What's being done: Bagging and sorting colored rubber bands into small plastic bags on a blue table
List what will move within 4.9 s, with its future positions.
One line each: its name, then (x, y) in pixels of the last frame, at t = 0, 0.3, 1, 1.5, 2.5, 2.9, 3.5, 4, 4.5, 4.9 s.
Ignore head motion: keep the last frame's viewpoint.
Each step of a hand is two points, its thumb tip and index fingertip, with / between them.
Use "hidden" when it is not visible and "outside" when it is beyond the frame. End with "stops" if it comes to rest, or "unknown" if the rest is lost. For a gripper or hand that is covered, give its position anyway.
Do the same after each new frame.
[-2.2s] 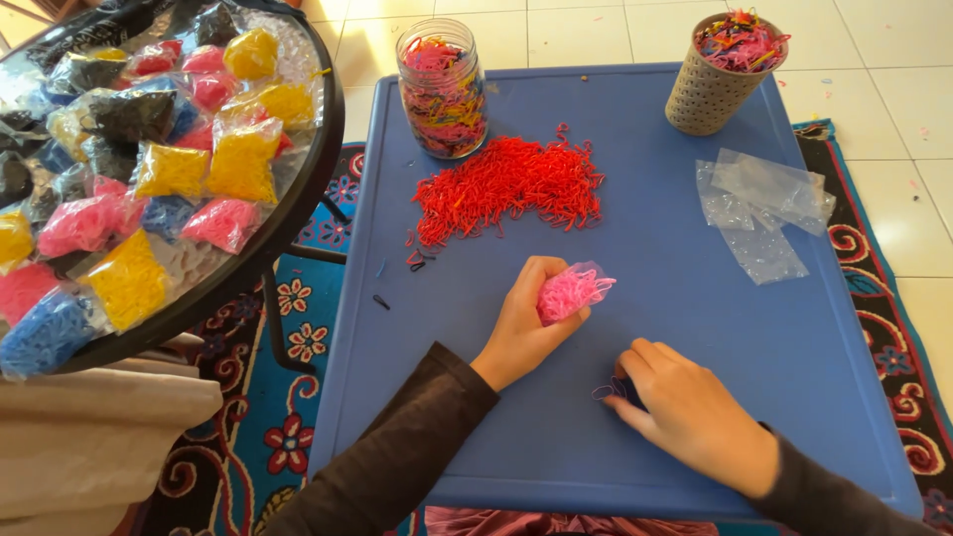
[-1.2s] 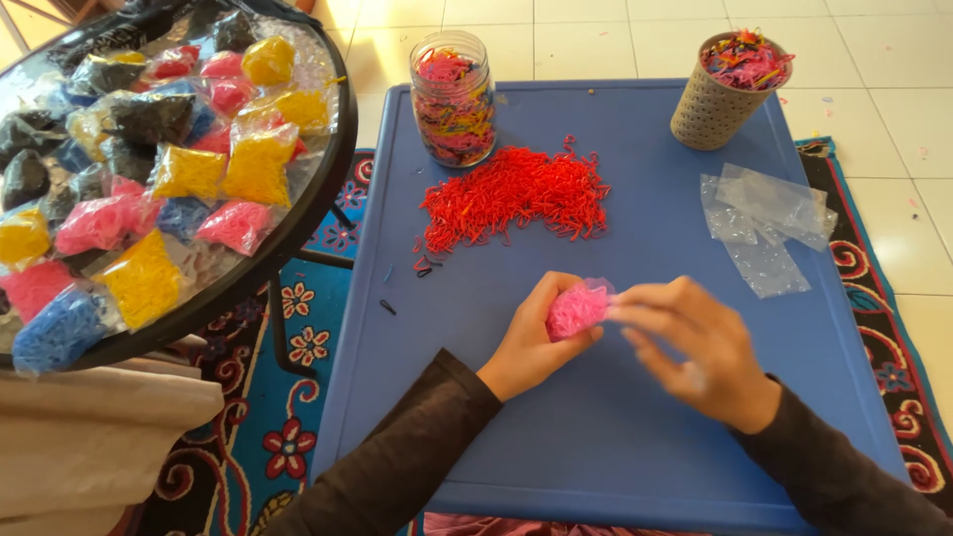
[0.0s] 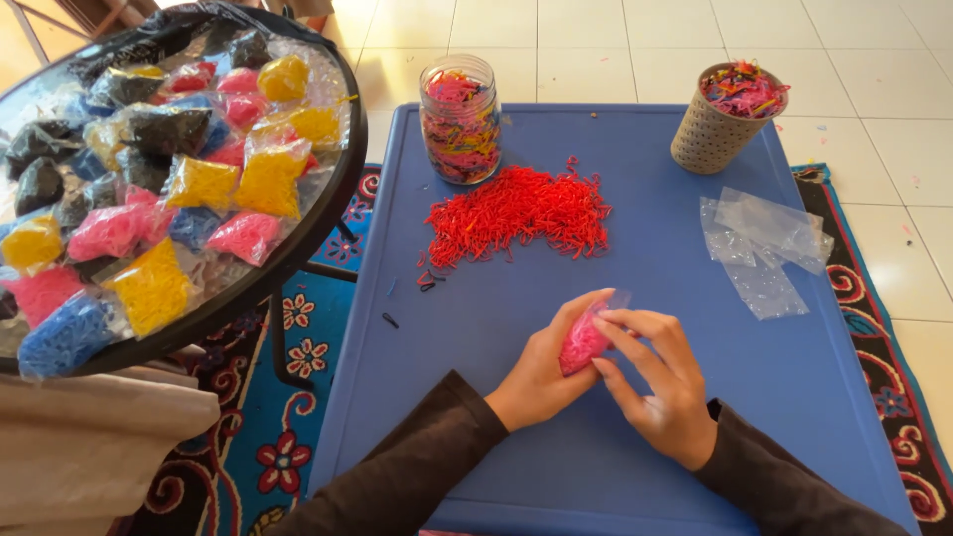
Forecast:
small plastic bag of pink rubber bands: (587, 337) (587, 339) (593, 370) (597, 362) (612, 391) (602, 400) (552, 376) (396, 387) stops
small clear plastic bag for red rubber bands: (765, 284) (765, 284) (765, 284) (765, 284) (765, 284) (765, 284) (765, 284) (769, 288) (702, 327) (624, 316)
left hand: (604, 360)/(608, 295) (596, 364)/(609, 300) (587, 334)/(582, 291) (590, 329)/(587, 301) (603, 365)/(591, 370) (598, 355)/(589, 378) (554, 349)/(548, 344) (413, 349)/(422, 337) (680, 381)/(689, 288) (617, 308)/(608, 307)
right hand: (600, 356)/(599, 323) (581, 369)/(586, 337) (612, 339)/(605, 338) (614, 336)/(629, 322) (614, 344)/(624, 371) (597, 373)/(627, 385) (610, 336)/(597, 340) (774, 323)/(775, 304) (718, 349)/(715, 345) (658, 283)/(656, 281)

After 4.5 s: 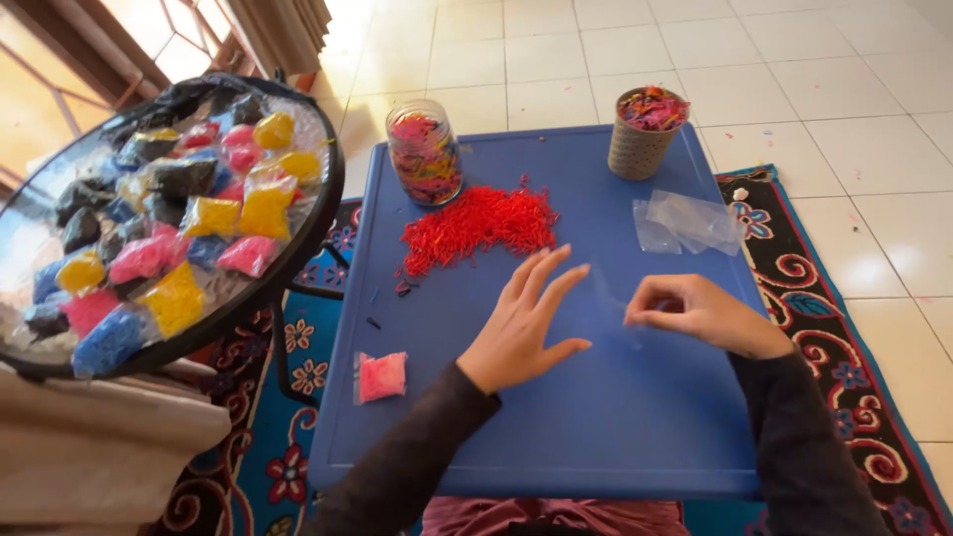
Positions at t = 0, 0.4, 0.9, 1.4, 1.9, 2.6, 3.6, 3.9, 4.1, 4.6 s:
small clear plastic bag for red rubber bands: (614, 302) (554, 300) (541, 296) (543, 302) (528, 312) (527, 318) (479, 272) (498, 282) (505, 285) (508, 283)
pile of red rubber bands: (481, 225) (481, 225) (481, 225) (481, 225) (481, 225) (481, 225) (525, 269) (544, 291) stops
left hand: (590, 342)/(586, 267) (550, 294)/(543, 294) (535, 282)/(534, 288) (531, 299)/(521, 287) (519, 294)/(513, 307) (535, 326)/(533, 291) (500, 284)/(481, 262) (512, 294)/(494, 267) (518, 302)/(501, 271) (513, 302)/(501, 274)
right hand: (630, 320)/(629, 318) (582, 272)/(581, 271) (564, 290)/(568, 284) (570, 287)/(571, 289) (572, 312)/(541, 305) (550, 329)/(530, 305) (535, 275)/(516, 256) (564, 283)/(562, 261) (559, 323)/(554, 285) (563, 310)/(561, 293)

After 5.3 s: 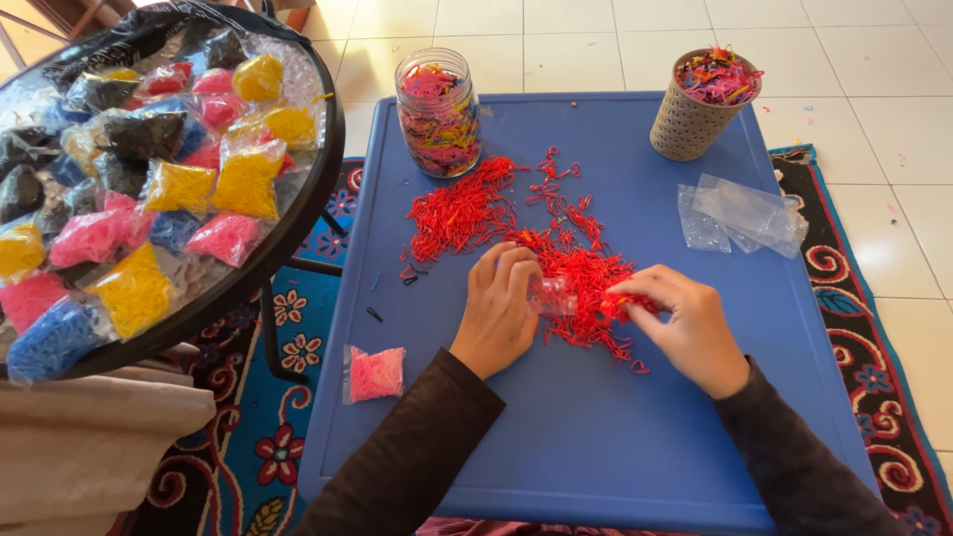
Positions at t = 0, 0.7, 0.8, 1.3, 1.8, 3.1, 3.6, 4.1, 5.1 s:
small clear plastic bag for red rubber bands: (551, 296) (570, 304) (574, 306) (569, 308) (527, 264) (556, 294) (519, 271) (544, 290) (557, 303)
pile of red rubber bands: (587, 290) (589, 291) (590, 290) (585, 274) (577, 290) (590, 311) (568, 273) (601, 310) (545, 244)
left hand: (525, 308)/(537, 282) (548, 323)/(560, 291) (552, 325)/(563, 295) (569, 332)/(574, 297) (547, 285)/(541, 245) (566, 308)/(570, 264) (547, 278)/(531, 246) (561, 309)/(557, 267) (568, 327)/(576, 283)
right hand: (626, 305)/(613, 293) (607, 322)/(611, 298) (603, 320)/(610, 312) (586, 338)/(573, 323) (571, 330)/(587, 268) (628, 295)/(621, 274) (573, 311)/(560, 303) (610, 279)/(595, 279) (566, 333)/(564, 312)

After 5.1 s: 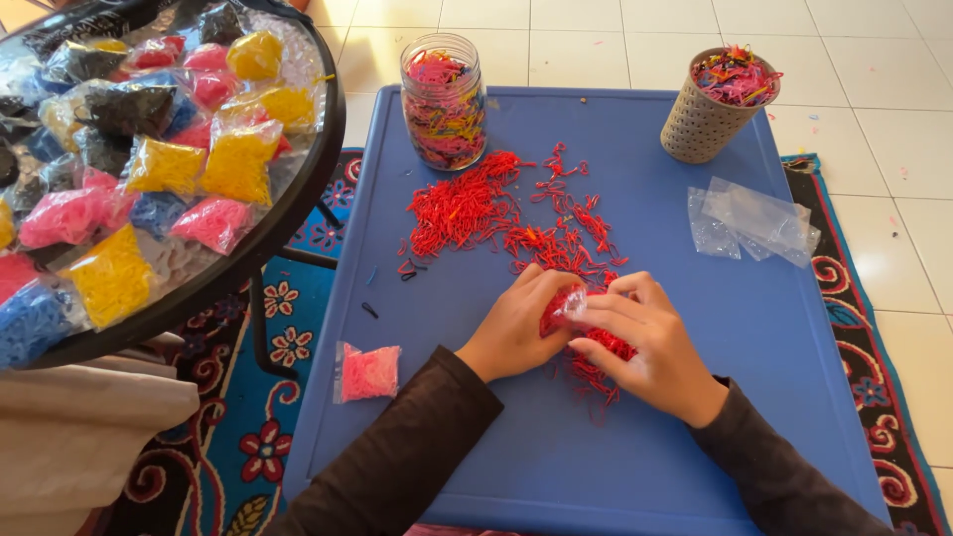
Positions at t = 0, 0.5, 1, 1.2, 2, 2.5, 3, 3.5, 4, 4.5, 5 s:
small clear plastic bag for red rubber bands: (563, 307) (575, 300) (541, 272) (526, 266) (583, 312) (582, 312) (581, 319) (580, 312) (575, 310) (594, 331) (518, 259)
pile of red rubber bands: (551, 250) (551, 250) (551, 250) (599, 329) (593, 298) (577, 276) (540, 238) stops
left hand: (572, 331)/(582, 286) (577, 315)/(603, 281) (545, 293)/(540, 251) (529, 291)/(523, 261) (549, 328)/(566, 295) (565, 326)/(555, 302) (566, 326)/(562, 304) (568, 324)/(553, 298) (562, 330)/(554, 299) (556, 322)/(583, 299) (530, 279)/(516, 259)
right hand: (573, 339)/(570, 317) (587, 331)/(585, 330) (622, 312)/(633, 261) (587, 372)/(591, 298) (652, 329)/(634, 318) (623, 338)/(624, 298) (604, 340)/(599, 332) (615, 332)/(606, 312) (595, 356)/(589, 331) (590, 360)/(577, 339) (573, 337)/(588, 263)

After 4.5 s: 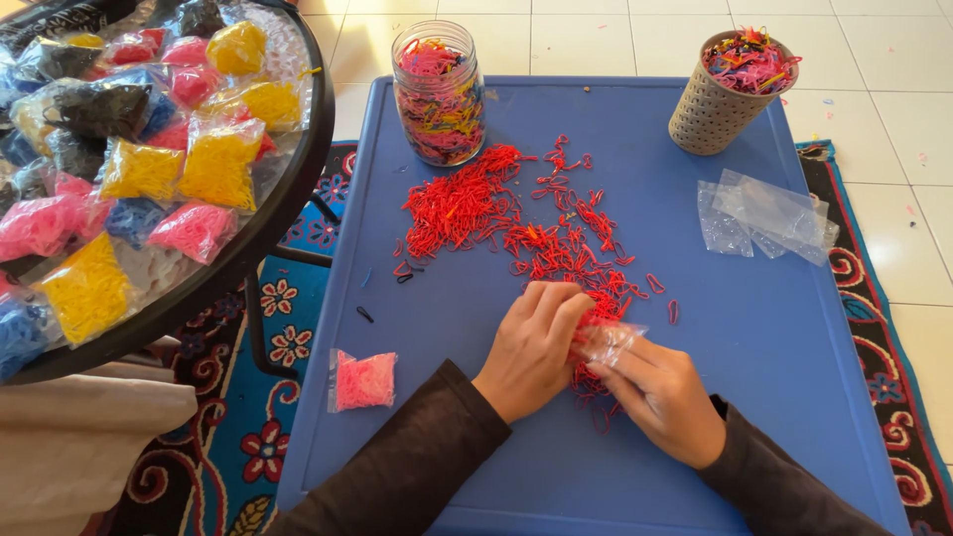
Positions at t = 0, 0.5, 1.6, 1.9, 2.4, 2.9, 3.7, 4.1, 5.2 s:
small clear plastic bag for red rubber bands: (600, 338) (519, 260) (561, 296) (579, 314) (590, 325) (588, 332) (575, 314) (586, 349) (455, 258)
pile of red rubber bands: (539, 241) (539, 241) (545, 251) (539, 253) (521, 242) (521, 242) (521, 242) (521, 242) (448, 197)
left hand: (560, 328)/(588, 305) (532, 281)/(517, 261) (551, 311)/(542, 290) (567, 326)/(558, 301) (567, 334)/(567, 310) (569, 336)/(569, 314) (575, 323)/(564, 297) (574, 339)/(584, 328) (489, 248)/(457, 228)
right hand: (596, 369)/(582, 346) (578, 344)/(594, 267) (625, 346)/(604, 344) (649, 333)/(637, 323) (636, 339)/(643, 333) (612, 362)/(596, 354) (642, 356)/(614, 334) (579, 375)/(573, 358) (455, 248)/(433, 219)

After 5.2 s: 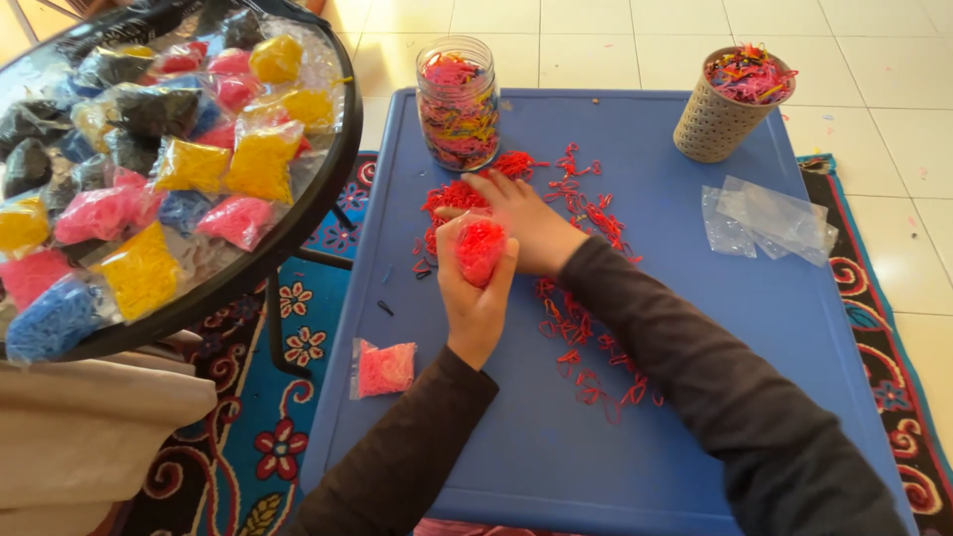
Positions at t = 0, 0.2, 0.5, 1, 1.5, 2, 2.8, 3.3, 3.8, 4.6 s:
small clear plastic bag for red rubber bands: (479, 250) (484, 250) (519, 263) (584, 293) (582, 292) (607, 318) (598, 315) (597, 311) (598, 332) (589, 303)
pile of red rubber bands: (469, 198) (472, 194) (519, 208) (617, 304) (625, 316) (612, 285) (572, 248) stops
left hand: (511, 241)/(482, 222) (516, 245)/(484, 223) (553, 267)/(521, 244) (573, 309)/(563, 279) (572, 308)/(566, 276) (594, 328)/(592, 308) (588, 329)/(581, 303) (599, 330)/(584, 302) (603, 347)/(604, 323) (612, 332)/(609, 266)
right hand: (475, 246)/(454, 218) (470, 238)/(446, 227) (520, 262)/(509, 246) (652, 311)/(634, 286) (661, 320)/(639, 303) (646, 322)/(659, 300) (595, 363)/(594, 335) (632, 326)/(616, 314) (595, 366)/(591, 348) (612, 330)/(610, 295)

